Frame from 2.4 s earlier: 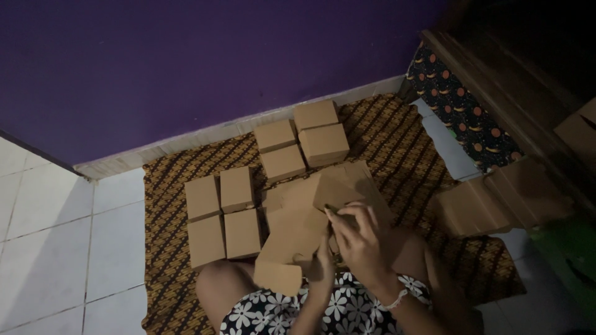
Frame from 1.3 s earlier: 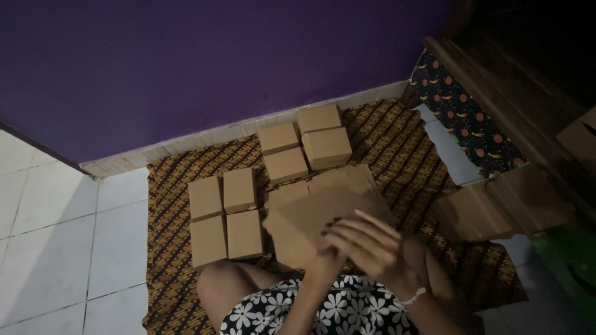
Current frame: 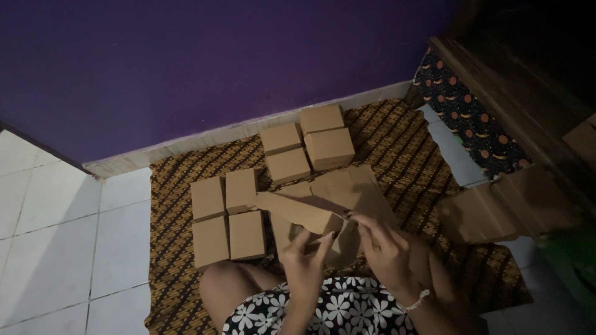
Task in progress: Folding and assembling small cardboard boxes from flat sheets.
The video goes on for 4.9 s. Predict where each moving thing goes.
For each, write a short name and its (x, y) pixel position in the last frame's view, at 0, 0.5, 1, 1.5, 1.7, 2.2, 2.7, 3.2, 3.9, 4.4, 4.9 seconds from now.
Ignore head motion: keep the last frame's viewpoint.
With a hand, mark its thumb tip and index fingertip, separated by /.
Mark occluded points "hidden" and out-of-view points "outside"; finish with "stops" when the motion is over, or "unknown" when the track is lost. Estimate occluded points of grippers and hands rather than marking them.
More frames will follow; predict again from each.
brown cardboard box with flaps: (315, 226) (316, 231) (316, 234) (317, 233) (317, 233) (316, 233) (314, 234) (312, 234) (322, 230) (318, 212) (332, 263)
left hand: (332, 237)/(326, 236) (329, 239)/(330, 227) (333, 240)/(333, 227) (332, 241)/(335, 228) (333, 241)/(335, 228) (328, 243)/(327, 229) (330, 249)/(327, 229) (310, 235)/(308, 227) (342, 273)/(351, 265) (337, 239)/(338, 223) (329, 260)/(333, 256)
right hand: (361, 228)/(355, 216) (346, 234)/(346, 221) (348, 230)/(348, 218) (349, 230)/(349, 218) (349, 230)/(348, 218) (344, 236)/(344, 226) (337, 245)/(335, 229) (337, 259)/(340, 228) (366, 207)/(356, 195) (347, 236)/(366, 191) (337, 260)/(340, 245)

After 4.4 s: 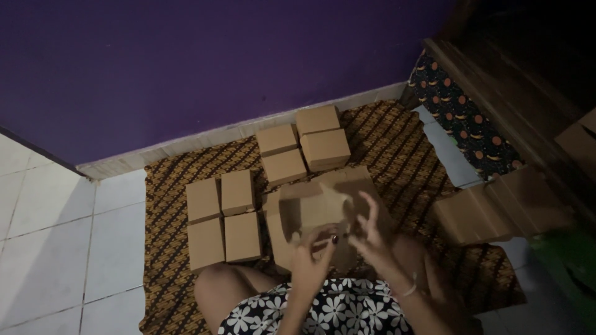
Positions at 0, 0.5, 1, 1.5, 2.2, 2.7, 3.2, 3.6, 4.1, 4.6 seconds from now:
brown cardboard box with flaps: (315, 216) (329, 266) (333, 267) (336, 264) (306, 227) (308, 229) (315, 234) (313, 231) (311, 231) (303, 242)
left hand: (334, 242)/(334, 227) (326, 263)/(330, 260) (338, 277)/(342, 276) (340, 272)/(339, 278) (331, 231)/(339, 232) stops
right hand: (344, 240)/(362, 194) (334, 263)/(336, 248) (342, 251)/(345, 251) (350, 245)/(360, 250) (336, 224)/(340, 225) (338, 222)/(341, 221) (337, 219)/(342, 222) (336, 220)/(342, 220) (332, 224)/(341, 224) (335, 219)/(337, 218)

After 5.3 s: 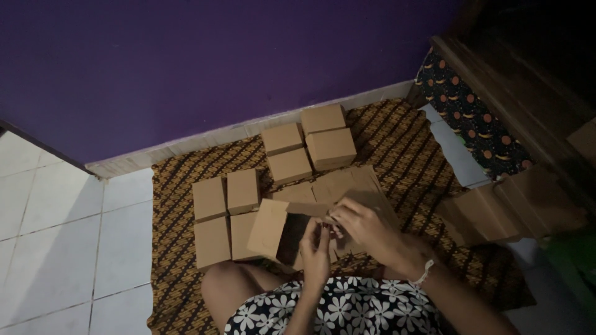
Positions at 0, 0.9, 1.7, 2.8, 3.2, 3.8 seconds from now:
brown cardboard box with flaps: (298, 233) (300, 241) (294, 227) (315, 223) (317, 226) (311, 228)
left hand: (327, 228)/(332, 224) (327, 227)/(331, 221) (327, 225)/(330, 221) (296, 269)/(244, 250) (316, 267)/(257, 230) (303, 257)/(261, 230)
right hand: (346, 222)/(333, 217) (336, 222)/(334, 215) (341, 231)/(335, 223) (368, 192)/(368, 182) (356, 193)/(358, 186) (338, 200)/(336, 185)

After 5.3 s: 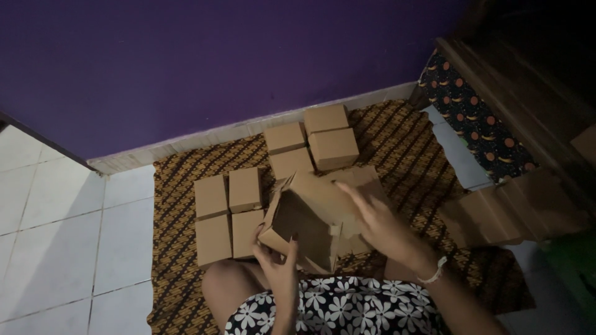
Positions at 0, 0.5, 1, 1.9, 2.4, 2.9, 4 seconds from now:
brown cardboard box with flaps: (312, 221) (308, 225) (299, 224) (300, 219) (302, 220) (303, 211) (307, 214)
left hand: (296, 244)/(265, 225) (303, 238)/(266, 218) (290, 232)/(258, 222) (287, 228)/(265, 216) (306, 241)/(267, 220) (328, 262)/(293, 228) (280, 226)/(257, 211)
right hand: (362, 216)/(341, 178) (358, 232)/(326, 192) (349, 244)/(312, 201) (341, 250)/(316, 203) (342, 249)/(321, 204) (338, 251)/(321, 205) (335, 260)/(314, 235)

